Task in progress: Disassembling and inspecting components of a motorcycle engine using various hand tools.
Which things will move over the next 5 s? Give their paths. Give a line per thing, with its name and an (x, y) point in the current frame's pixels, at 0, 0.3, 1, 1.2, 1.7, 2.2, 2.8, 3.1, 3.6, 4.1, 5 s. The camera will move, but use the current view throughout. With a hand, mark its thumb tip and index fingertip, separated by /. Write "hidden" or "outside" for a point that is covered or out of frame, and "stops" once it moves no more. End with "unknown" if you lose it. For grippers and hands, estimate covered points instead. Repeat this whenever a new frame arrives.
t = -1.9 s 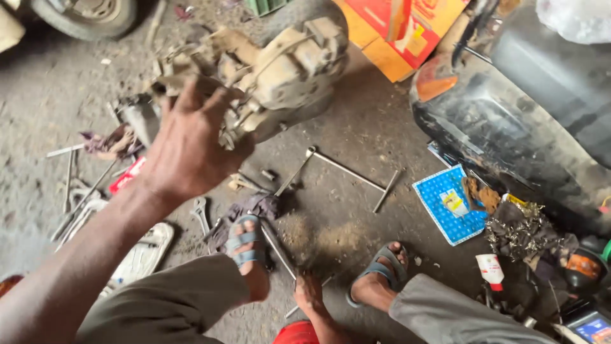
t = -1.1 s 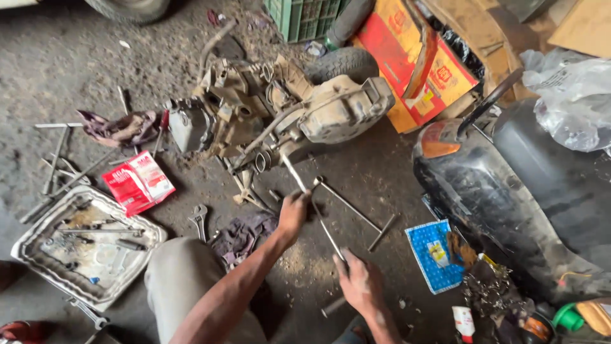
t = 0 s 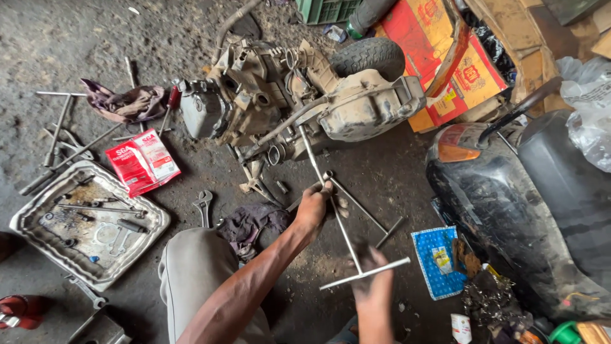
left hand: (327, 182)/(336, 189) (335, 179)/(339, 189) (336, 185)/(338, 191) (335, 184)/(337, 191) (334, 187)/(336, 191) (333, 186)/(334, 191) (332, 190)/(332, 197) (334, 191)/(334, 198) (335, 190)/(337, 199) (339, 191)/(341, 196) (340, 190)/(340, 197)
right hand: (372, 254)/(376, 246) (365, 275)/(365, 275) (364, 286)/(369, 281) (365, 289)/(385, 279) (365, 284)/(371, 285) (363, 255)/(353, 247) (338, 281)/(349, 237) (333, 276)/(353, 247) (367, 289)/(382, 265) (375, 253)/(355, 255) (356, 255)/(362, 250)

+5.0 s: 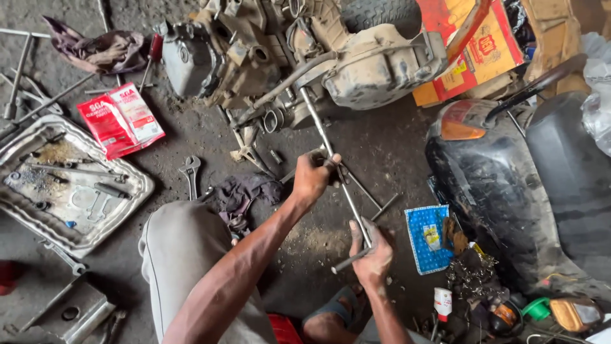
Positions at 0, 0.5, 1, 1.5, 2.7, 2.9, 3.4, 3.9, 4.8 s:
long steel T-handle socket wrench: (338, 170) (337, 167) (370, 175) (381, 161) (396, 175) (400, 174) (401, 178) (399, 173) (405, 176)
left hand: (338, 154)/(338, 161) (335, 144)/(337, 156) (359, 151)/(361, 155) (368, 132)/(373, 142) (405, 179)/(408, 185) (408, 179)/(406, 185) (411, 175)/(412, 179) (412, 167)/(411, 172) (413, 170)/(409, 176)
right hand: (353, 222)/(359, 217) (358, 226)/(359, 222) (385, 228)/(384, 228) (385, 212)/(392, 208) (400, 215)/(394, 211) (423, 231)/(434, 226) (417, 244)/(431, 238) (422, 238)/(431, 240) (423, 232)/(430, 228)

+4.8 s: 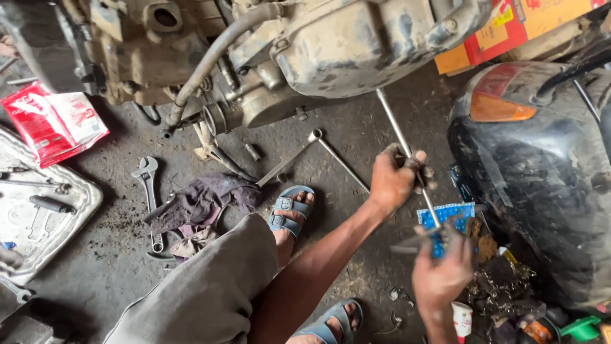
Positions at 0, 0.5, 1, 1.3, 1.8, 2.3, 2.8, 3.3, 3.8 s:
long steel T-handle socket wrench: (411, 158) (412, 164) (415, 153) (413, 145) (417, 139) (426, 153) stops
left hand: (421, 151)/(416, 157) (425, 156)/(418, 161) (418, 147)/(414, 151) (414, 142)/(411, 146) (421, 142)/(415, 143) (426, 147)/(418, 148) (426, 146)/(418, 147) (429, 143)/(422, 145) (426, 141)/(419, 141)
right hand: (431, 230)/(440, 225) (417, 237)/(452, 228) (469, 245)/(458, 245) (458, 193)/(458, 216) (466, 199)/(463, 213) (490, 193)/(481, 214) (474, 206)/(461, 230) (473, 208)/(461, 222) (481, 203)/(463, 219)

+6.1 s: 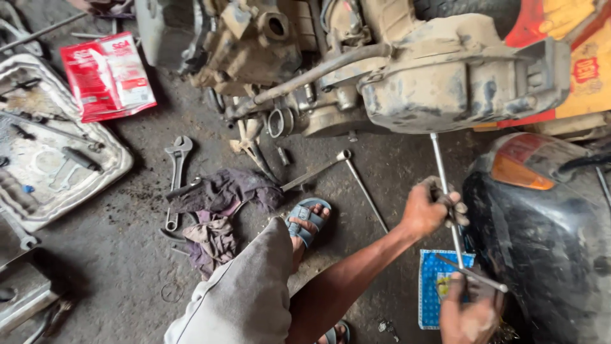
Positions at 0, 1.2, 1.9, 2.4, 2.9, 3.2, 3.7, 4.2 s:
long steel T-handle socket wrench: (448, 203) (449, 198) (445, 195) (441, 190) (444, 214) (407, 262) outside outside
dusty rubber breather hose: (307, 76) (307, 76) (307, 76) (307, 76) (307, 76) (307, 76) (307, 76) (263, 66)
left hand: (455, 189)/(451, 190) (457, 193)/(452, 191) (452, 194)/(442, 196) (466, 236)/(448, 250) (500, 315)/(488, 300) outside (239, 340)/(254, 237) (189, 159)/(189, 148)
right hand: (462, 273)/(462, 271) (451, 242)/(455, 238) (453, 251)/(467, 236) (456, 241)/(458, 252) (438, 254)/(443, 244) (403, 259)/(414, 244) (365, 214)/(386, 180) (293, 100)/(275, 59)

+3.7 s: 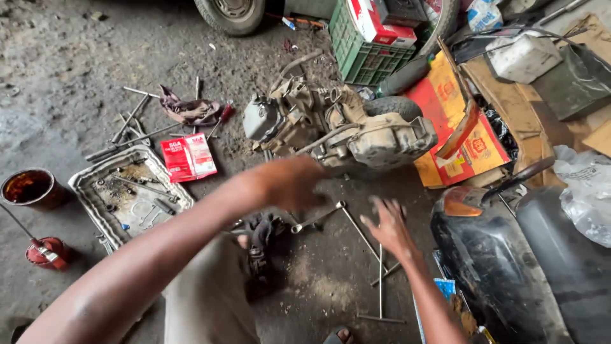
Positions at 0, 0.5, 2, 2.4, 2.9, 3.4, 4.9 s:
dusty rubber breather hose: (320, 141) (308, 143) (301, 103) (297, 104) (296, 103) (294, 108) (294, 113)
left hand: (330, 205)/(328, 184) (265, 191)/(263, 187) (263, 89)/(268, 92) (263, 92)/(266, 95) (263, 90)/(266, 95) (262, 89)/(265, 94) (260, 99)/(258, 104)
right hand: (364, 219)/(373, 199) (319, 160)/(310, 141) (306, 118)/(303, 107) (305, 118)/(301, 110) (302, 114)/(298, 107) (303, 122)/(301, 117) (299, 122)/(296, 114)

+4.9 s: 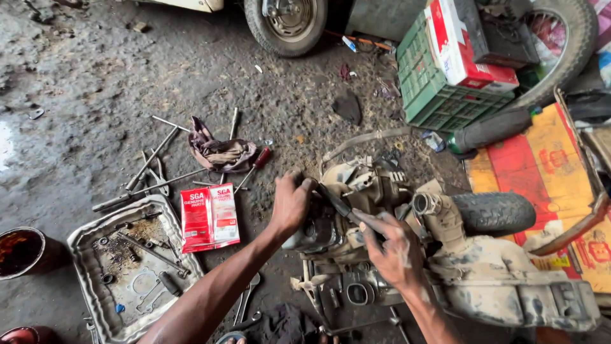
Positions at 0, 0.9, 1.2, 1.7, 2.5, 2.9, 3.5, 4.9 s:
dusty rubber breather hose: (361, 222) (361, 229) (358, 226) (360, 230) (396, 249) (394, 253) stops
left hand: (311, 183)/(307, 186) (325, 180)/(309, 181) (316, 178)/(307, 181) (314, 183)/(302, 179) (306, 184)/(303, 189) (299, 186)/(294, 185) (292, 189)/(289, 184) (293, 189)/(292, 174)
right hand: (364, 229)/(360, 214) (363, 230)/(359, 217) (360, 229)/(357, 215) (360, 234)/(357, 218) (316, 189)/(313, 184) (311, 190)/(314, 185) (312, 194)/(305, 187) (316, 192)/(309, 175)

